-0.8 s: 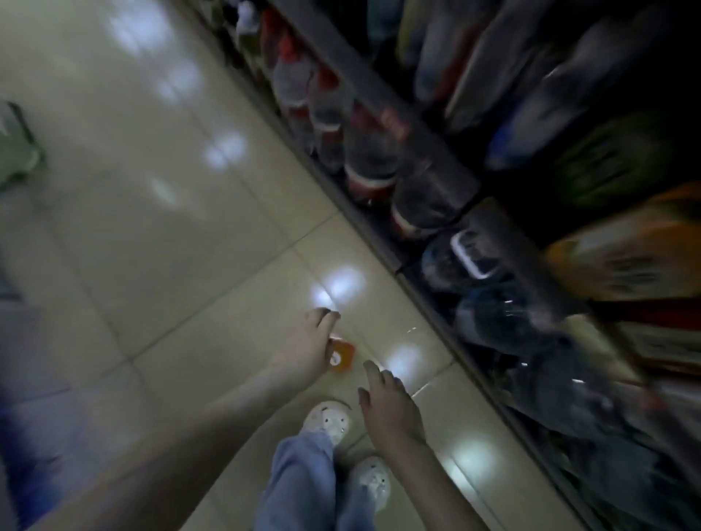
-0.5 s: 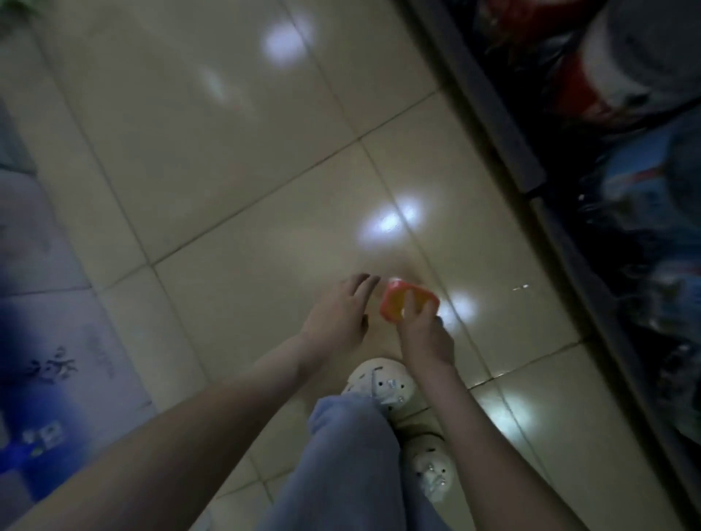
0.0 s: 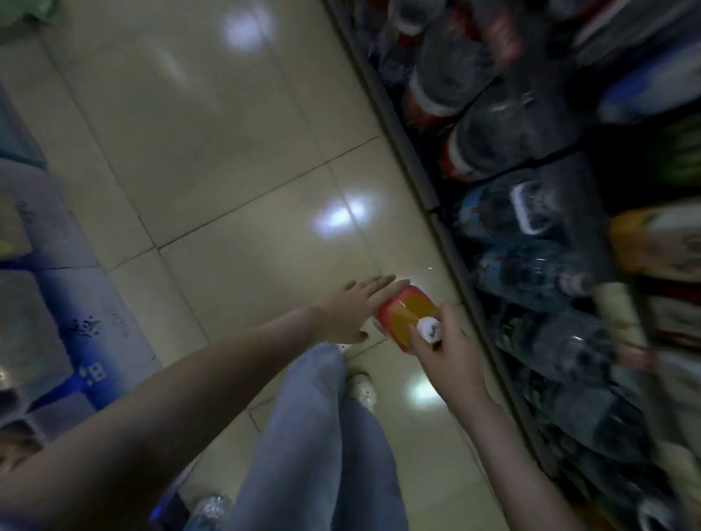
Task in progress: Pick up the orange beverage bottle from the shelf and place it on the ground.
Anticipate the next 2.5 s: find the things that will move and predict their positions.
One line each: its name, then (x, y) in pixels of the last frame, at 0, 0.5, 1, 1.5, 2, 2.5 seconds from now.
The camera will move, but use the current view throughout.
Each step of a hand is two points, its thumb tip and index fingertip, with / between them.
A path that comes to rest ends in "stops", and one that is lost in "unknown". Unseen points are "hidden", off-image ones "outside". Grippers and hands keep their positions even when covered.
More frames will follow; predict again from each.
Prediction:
amber drink bottle with pink-red label and white cap: (406, 317) outside hidden hidden hidden hidden
left hand: (367, 336)/(403, 273) outside unknown
right hand: (411, 327)/(434, 327) outside unknown

